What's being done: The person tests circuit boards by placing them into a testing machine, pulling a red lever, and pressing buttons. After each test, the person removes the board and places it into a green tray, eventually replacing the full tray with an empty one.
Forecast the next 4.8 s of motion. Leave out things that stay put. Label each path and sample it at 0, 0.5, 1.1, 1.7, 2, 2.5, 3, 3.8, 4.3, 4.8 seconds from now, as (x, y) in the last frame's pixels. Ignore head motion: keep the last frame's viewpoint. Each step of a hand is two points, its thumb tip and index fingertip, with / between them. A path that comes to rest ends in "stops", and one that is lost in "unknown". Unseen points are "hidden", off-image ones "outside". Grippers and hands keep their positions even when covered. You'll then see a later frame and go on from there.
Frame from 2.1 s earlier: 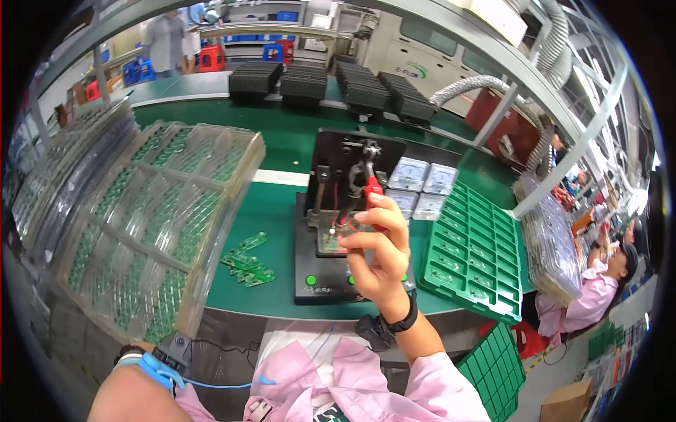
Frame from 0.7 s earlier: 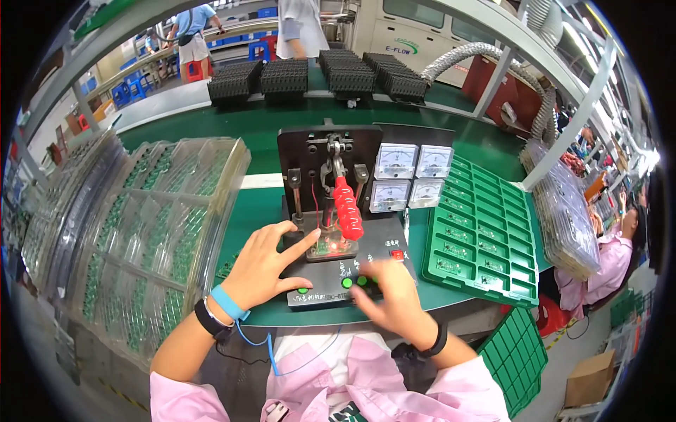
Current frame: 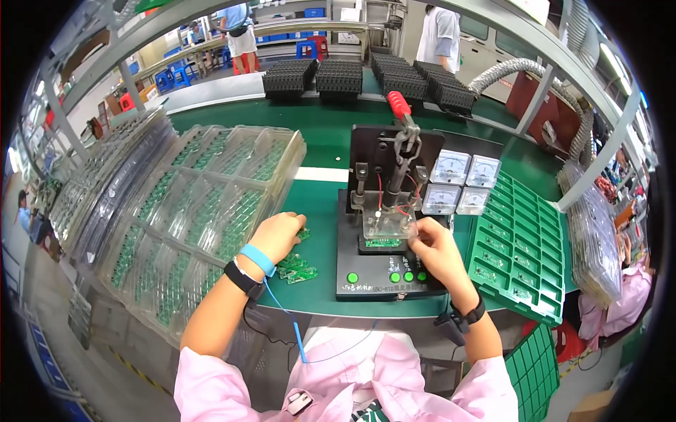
red-handled clamp lever: (398, 104) (398, 104) (398, 104) (398, 104) (388, 105) (388, 182) (381, 212) (394, 98) (396, 106) (396, 106)
small green circuit board: (382, 243) (409, 242) (518, 195) hidden hidden hidden hidden hidden hidden hidden
small green circuit board: (302, 234) (311, 217) (392, 265) (379, 240) (385, 241) (379, 243) (379, 243) (379, 243) (379, 243) (426, 233)
small green circuit board: hidden hidden hidden hidden hidden hidden hidden hidden (288, 258) (344, 245)
left hand: (300, 242)/(298, 232) (303, 220)/(305, 213) (363, 276)/(385, 265) (377, 284)/(382, 248) (386, 294)/(387, 243) (372, 309)/(381, 271) (350, 277)/(348, 241) (349, 264)/(349, 220) (281, 264)/(288, 253) (322, 254)/(333, 241)
right hand: (413, 233)/(415, 225) (406, 251)/(410, 239) (523, 195)/(524, 192) (469, 184)/(470, 152) (392, 122)/(393, 108) (403, 189)/(427, 135) (415, 298)/(417, 277) (389, 117)/(415, 72) (398, 244)/(403, 234) (428, 244)/(433, 233)

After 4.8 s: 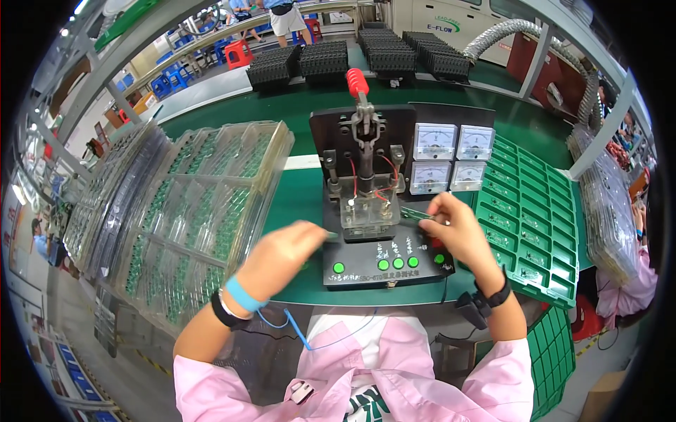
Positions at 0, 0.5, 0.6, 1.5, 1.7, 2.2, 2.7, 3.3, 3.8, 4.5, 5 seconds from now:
small green circuit board: (416, 215) (537, 196) (532, 195) hidden hidden hidden hidden hidden hidden hidden hidden
small green circuit board: (330, 234) (370, 230) (365, 229) (365, 232) (365, 232) (365, 232) (365, 232) (386, 224) (499, 211) (535, 182) hidden
small green circuit board: hidden hidden hidden hidden hidden hidden (277, 257) (322, 247) (368, 236) (358, 232) (368, 229)
left hand: (307, 246)/(317, 232) (369, 261)/(375, 231) (375, 275)/(380, 241) (335, 261)/(336, 212) (342, 266)/(341, 211) (342, 271)/(334, 221) (271, 263)/(272, 250) (335, 259)/(342, 243) (367, 257)/(378, 236) (380, 270)/(374, 236) (413, 179)/(370, 86)
right hand: (423, 225)/(428, 213) (539, 194)/(544, 190) (542, 196)/(547, 191) (402, 293)/(410, 278) (396, 292)/(393, 274) (378, 230)/(387, 195) (417, 184)/(420, 174) (401, 224)/(409, 214) (504, 220)/(510, 213) (546, 181)/(546, 176) (536, 193)/(535, 184)

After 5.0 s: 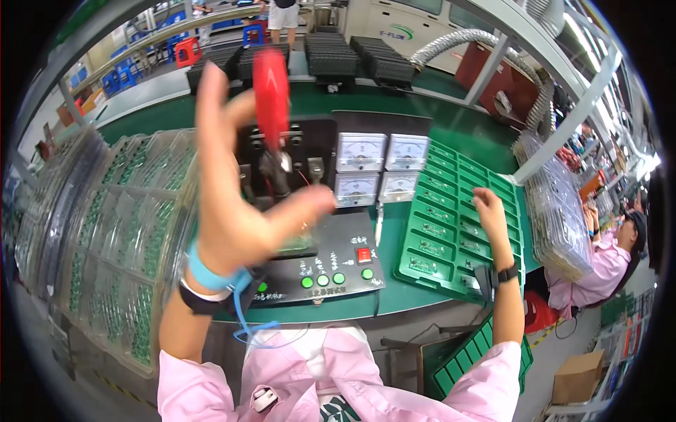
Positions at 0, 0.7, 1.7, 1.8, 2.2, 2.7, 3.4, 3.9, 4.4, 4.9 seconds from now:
red-handled clamp lever: (271, 95) (271, 90) (271, 90) (271, 90) (271, 90) (271, 90) (271, 90) (269, 204) (272, 91) (272, 91)
small green circuit board: (295, 243) (295, 243) (295, 243) (295, 243) (284, 245) (310, 224) (475, 171) hidden hidden hidden
small green circuit board: hidden hidden hidden hidden (209, 269) (290, 248) stops
left hand: (323, 198)/(276, 97) (273, 300)/(252, 255) (215, 278)/(213, 255) (204, 280)/(205, 262) (199, 274)/(202, 261) (267, 263)/(281, 251) (302, 294)/(305, 252) (294, 276)/(286, 225) (247, 289)/(243, 264) (264, 289)/(260, 235)
right hand: (477, 199)/(477, 190) (331, 309)/(321, 292) (324, 95)/(333, 74) (328, 172)/(330, 156) (300, 245)/(300, 225) (314, 239)/(322, 227) (481, 176)/(483, 171) (450, 210)/(448, 194) (323, 308)/(321, 287) (314, 303)/(310, 273)

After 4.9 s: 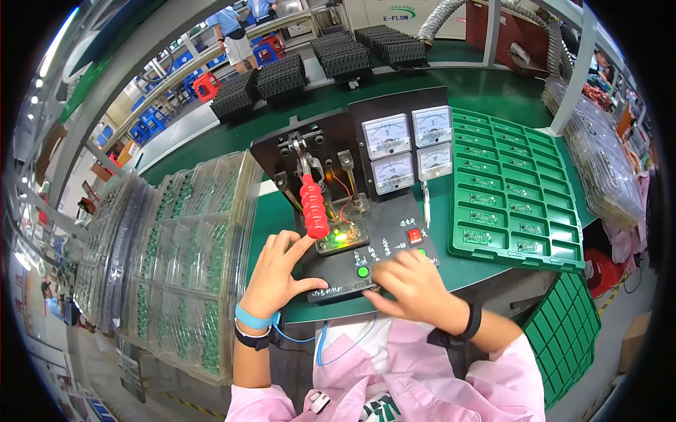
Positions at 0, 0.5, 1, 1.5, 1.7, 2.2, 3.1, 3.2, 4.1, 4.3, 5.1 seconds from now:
red-handled clamp lever: (314, 208) (314, 208) (314, 208) (314, 208) (314, 208) (314, 208) (314, 208) (314, 208) (314, 208) (308, 88) (282, 91)
small green circuit board: (341, 241) (341, 241) (344, 237) (456, 201) (499, 174) (520, 159) hidden hidden hidden hidden hidden
small green circuit board: hidden (275, 279) (285, 266) (349, 237) (353, 235) (342, 235) (349, 235) stops
small green circuit board: hidden (283, 287) (283, 287) (283, 287) (283, 287) (283, 287) hidden hidden hidden hidden (306, 264)
left hand: (327, 284)/(316, 233) (280, 287)/(272, 269) (278, 277)/(278, 265) (349, 265)/(351, 237) (364, 273)/(354, 236) (365, 279)/(348, 237) (338, 266)/(318, 221) (333, 273)/(313, 228) (330, 280)/(321, 233) (329, 277)/(313, 237) (294, 275)/(293, 261)
right hand: (376, 290)/(367, 261) (345, 108)/(352, 86) (360, 232)/(361, 216) (461, 208)/(468, 198) (507, 173)/(507, 167) (527, 157)/(524, 151) (429, 265)/(423, 247) (419, 274)/(413, 257) (388, 288)/(375, 267) (275, 103)/(292, 48) (368, 236)/(373, 222)

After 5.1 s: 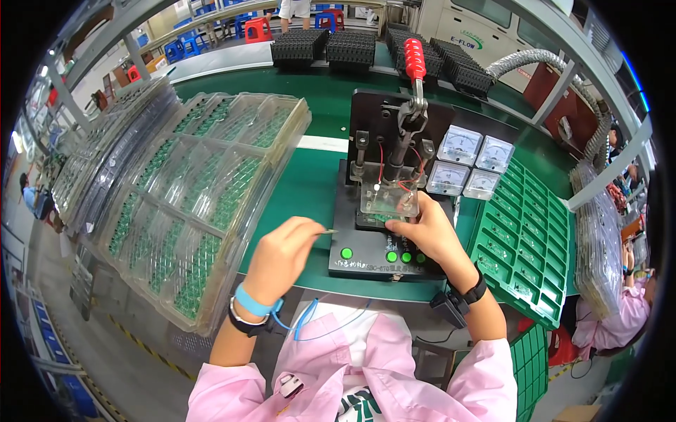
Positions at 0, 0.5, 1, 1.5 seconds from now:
red-handled clamp lever: (414, 60) (414, 60) (414, 60) (394, 171)
small green circuit board: (380, 219) (512, 226) (559, 210) hidden
small green circuit board: (327, 231) (384, 221) stops
left hand: (314, 239)/(320, 224) (382, 250)/(383, 221) (401, 283)/(413, 227) (392, 251)/(403, 191)
right hand: (395, 226)/(403, 215) (519, 234)/(523, 229) (562, 210)/(564, 204) (561, 216)/(563, 207)

